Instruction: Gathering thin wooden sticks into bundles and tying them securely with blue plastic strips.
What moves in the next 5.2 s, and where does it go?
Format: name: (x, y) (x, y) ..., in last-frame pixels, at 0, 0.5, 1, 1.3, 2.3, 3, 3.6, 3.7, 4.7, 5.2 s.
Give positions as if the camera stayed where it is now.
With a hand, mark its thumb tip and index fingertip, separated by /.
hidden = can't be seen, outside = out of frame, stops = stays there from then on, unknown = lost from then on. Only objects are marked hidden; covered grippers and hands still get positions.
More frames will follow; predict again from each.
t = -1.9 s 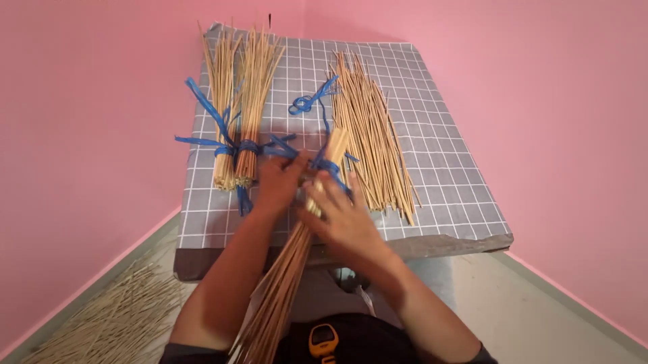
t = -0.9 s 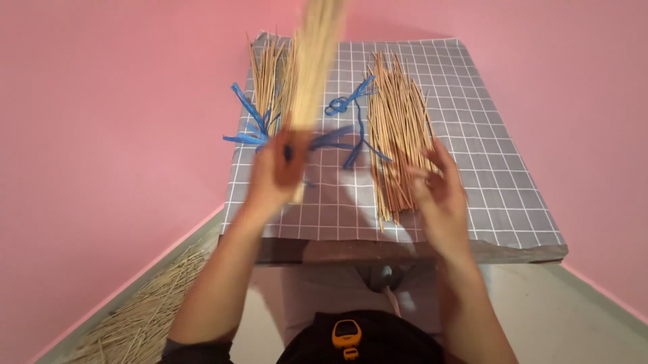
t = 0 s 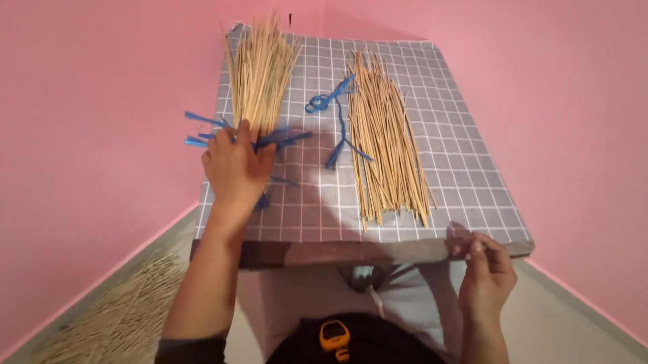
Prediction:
tied bundle of wooden sticks: (255, 101) (258, 102) (263, 107) (254, 119) (222, 93) (266, 111) stops
long blue plastic strip: hidden hidden hidden hidden (614, 239) (447, 148) (369, 158) (382, 160) (349, 157) (347, 162)
left hand: (269, 147)/(244, 122) (275, 157)/(258, 135) (259, 160)/(248, 144) (243, 189)/(235, 173) (223, 167)/(202, 148) (389, 148)/(402, 134) (236, 95)/(237, 71) (260, 89)/(268, 72) (360, 142)/(358, 139) (352, 133)/(353, 132)
right hand: (476, 244)/(476, 236) (519, 267)/(517, 264) (531, 299)/(528, 296) (554, 300)/(551, 296) outside (518, 164)/(526, 114) (559, 224)/(545, 218) (556, 209)/(540, 206) (370, 182)/(406, 135) (396, 166)/(435, 127)

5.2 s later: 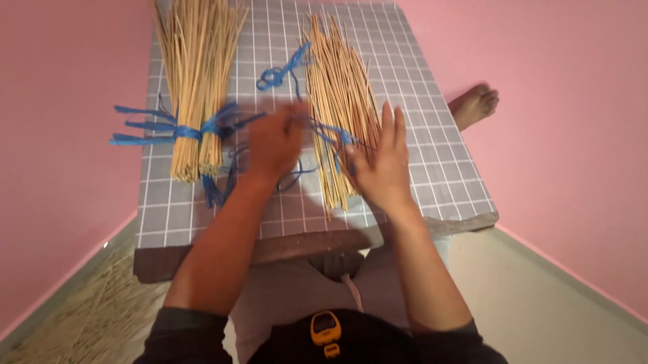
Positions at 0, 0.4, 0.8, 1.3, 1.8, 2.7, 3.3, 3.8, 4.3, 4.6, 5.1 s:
bunch of thin wooden sticks: (342, 109) (342, 109) (342, 109) (343, 107) (349, 100) (377, 95) (360, 94) (412, 99) (448, 62) (430, 55) (472, 29)
long blue plastic strip: (294, 147) (273, 156) (278, 165) (284, 164) (289, 166) (290, 166) (289, 169) (280, 162) (262, 153) stops
left hand: (295, 112)/(297, 111) (266, 88)/(269, 122) (294, 137)/(292, 136) (276, 138)/(268, 127) (289, 140)/(280, 124) (293, 141)/(283, 128) (293, 144)/(284, 133) (307, 151)/(287, 111) (400, 201)/(378, 112) (384, 187)/(357, 117) (382, 177)/(373, 149)
right hand: (347, 147)/(386, 102) (384, 144)/(385, 137) (377, 148)/(383, 139) (307, 159)/(362, 105) (345, 138)/(375, 109) (383, 136)/(399, 122) (376, 137)/(386, 120) (415, 146)/(416, 135) (368, 128)/(379, 110) (346, 151)/(369, 118) (358, 127)/(381, 86)

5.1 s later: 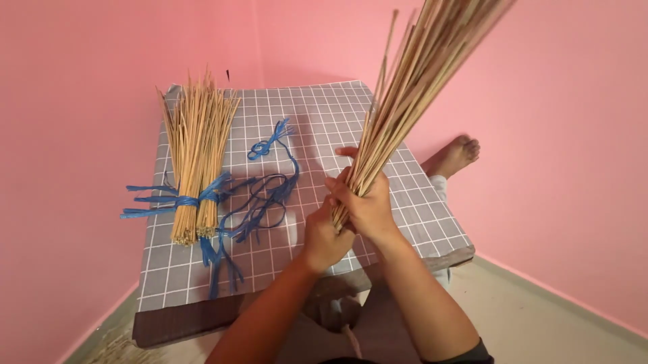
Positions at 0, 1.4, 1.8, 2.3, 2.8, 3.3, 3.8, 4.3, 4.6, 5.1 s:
bunch of thin wooden sticks: (400, 106) (376, 126) (370, 130) (376, 136) (326, 121) (254, 155) (225, 153) (216, 152) (245, 143) (258, 137)
long blue plastic strip: (255, 207) (255, 207) (255, 207) (255, 207) (255, 207) (255, 207) (298, 204) (321, 193) (333, 198) (341, 183)
left hand: (359, 223)/(349, 199) (361, 224)/(341, 174) (355, 222)/(336, 179) (351, 223)/(340, 194) (333, 203)/(325, 185) (301, 196)/(304, 185) (273, 178)/(281, 183) (275, 178)/(272, 186) (301, 191)/(295, 194) (305, 193)/(305, 195)
right hand: (329, 182)/(345, 149) (321, 203)/(326, 173) (324, 196)/(329, 166) (320, 199)/(324, 177) (357, 157)/(345, 142) (286, 153)/(283, 152) (320, 191)/(316, 187) (426, 212)/(411, 205) (455, 230)/(447, 209) (474, 153)/(476, 136)

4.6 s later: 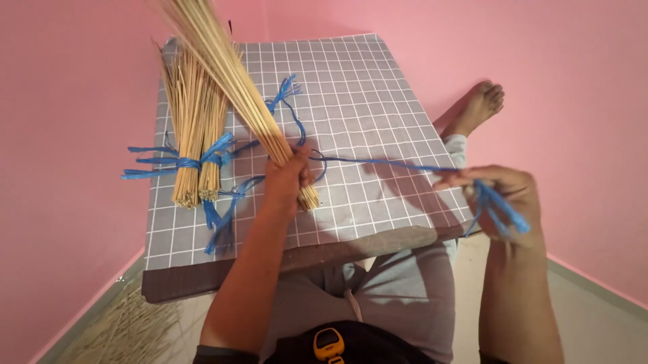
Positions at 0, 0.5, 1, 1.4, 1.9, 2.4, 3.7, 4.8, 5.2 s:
bunch of thin wooden sticks: (243, 96) (256, 89) (235, 82) (242, 87) (225, 93) (229, 88) (169, 156) (258, 185) (202, 170)
long blue plastic strip: (339, 159) (349, 142) (350, 190) (360, 167) (359, 175) (346, 185) (398, 112) (342, 180) (342, 165)
left hand: (306, 151)/(300, 154) (310, 153)/(310, 154) (306, 127)/(323, 135) (326, 127)/(339, 130) (355, 163)/(359, 157) (321, 163)/(289, 113) (301, 181)/(306, 146) (335, 190)/(340, 175) (320, 172)/(326, 154)
right hand: (475, 195)/(468, 172) (507, 106)/(512, 86) (367, 152)/(363, 147) (389, 144)/(394, 138) (329, 201)/(340, 183) (352, 183)/(364, 165) (497, 70)/(490, 71) (351, 174)/(345, 166) (417, 232)/(409, 220)

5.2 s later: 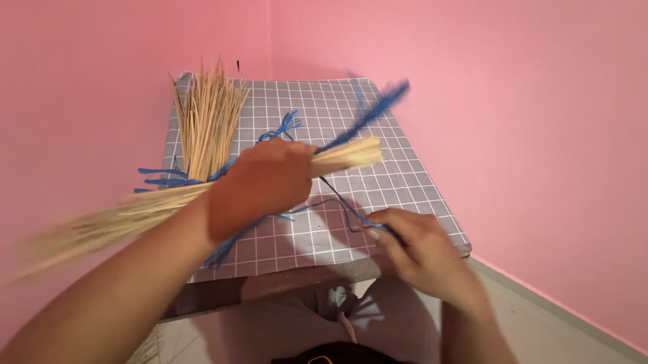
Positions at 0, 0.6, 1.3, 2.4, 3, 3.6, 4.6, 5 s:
bunch of thin wooden sticks: (213, 197) (221, 190) (263, 210) (227, 202) (240, 229) (225, 247) (310, 230) (324, 244)
long blue plastic strip: (339, 194) (360, 206) (371, 246) (350, 240) (370, 268) (356, 265) (356, 176) (343, 183)
left hand: (318, 201)/(323, 185) (323, 203)/(329, 185) (355, 230)/(346, 227) (332, 226)/(328, 228) (346, 235)/(338, 239) (333, 252)/(342, 216) (370, 166)/(355, 187) (347, 172)/(348, 183)
right hand: (405, 257)/(398, 247) (364, 183)/(363, 171) (389, 171)/(380, 162) (402, 236)/(397, 237) (400, 220)/(398, 219) (379, 219)/(374, 223) (380, 197)/(381, 214) (348, 170)/(355, 185)

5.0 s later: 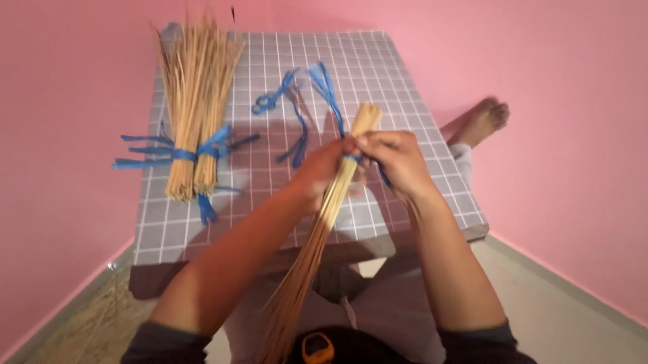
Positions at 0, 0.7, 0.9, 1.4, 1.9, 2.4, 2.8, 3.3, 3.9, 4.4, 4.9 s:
bunch of thin wooden sticks: (324, 222) (317, 223) (318, 224) (316, 227) (314, 225) (311, 224) (308, 227) (311, 226) (311, 227) (313, 228) (314, 223)
long blue plastic strip: (350, 154) (332, 142) (334, 141) (342, 145) (342, 145) (339, 144) (334, 148) (338, 148) (336, 148) (342, 153) (334, 141)
left hand: (355, 140)/(356, 154) (327, 129)/(327, 133) (327, 131)/(327, 133) (333, 139)/(335, 132) (338, 138)/(338, 133) (336, 138)/(334, 133) (339, 140)/(331, 141) (344, 140)/(336, 148) (339, 140)/(334, 150) (341, 166)/(341, 146) (326, 140)/(326, 146)
right hand: (357, 138)/(363, 157) (340, 137)/(336, 128) (337, 135)/(335, 125) (348, 134)/(346, 126) (350, 137)/(348, 131) (344, 140)/(347, 131) (335, 145)/(338, 130) (340, 143)/(339, 135) (343, 139)/(339, 128) (348, 134)/(353, 128) (337, 145)/(343, 122)

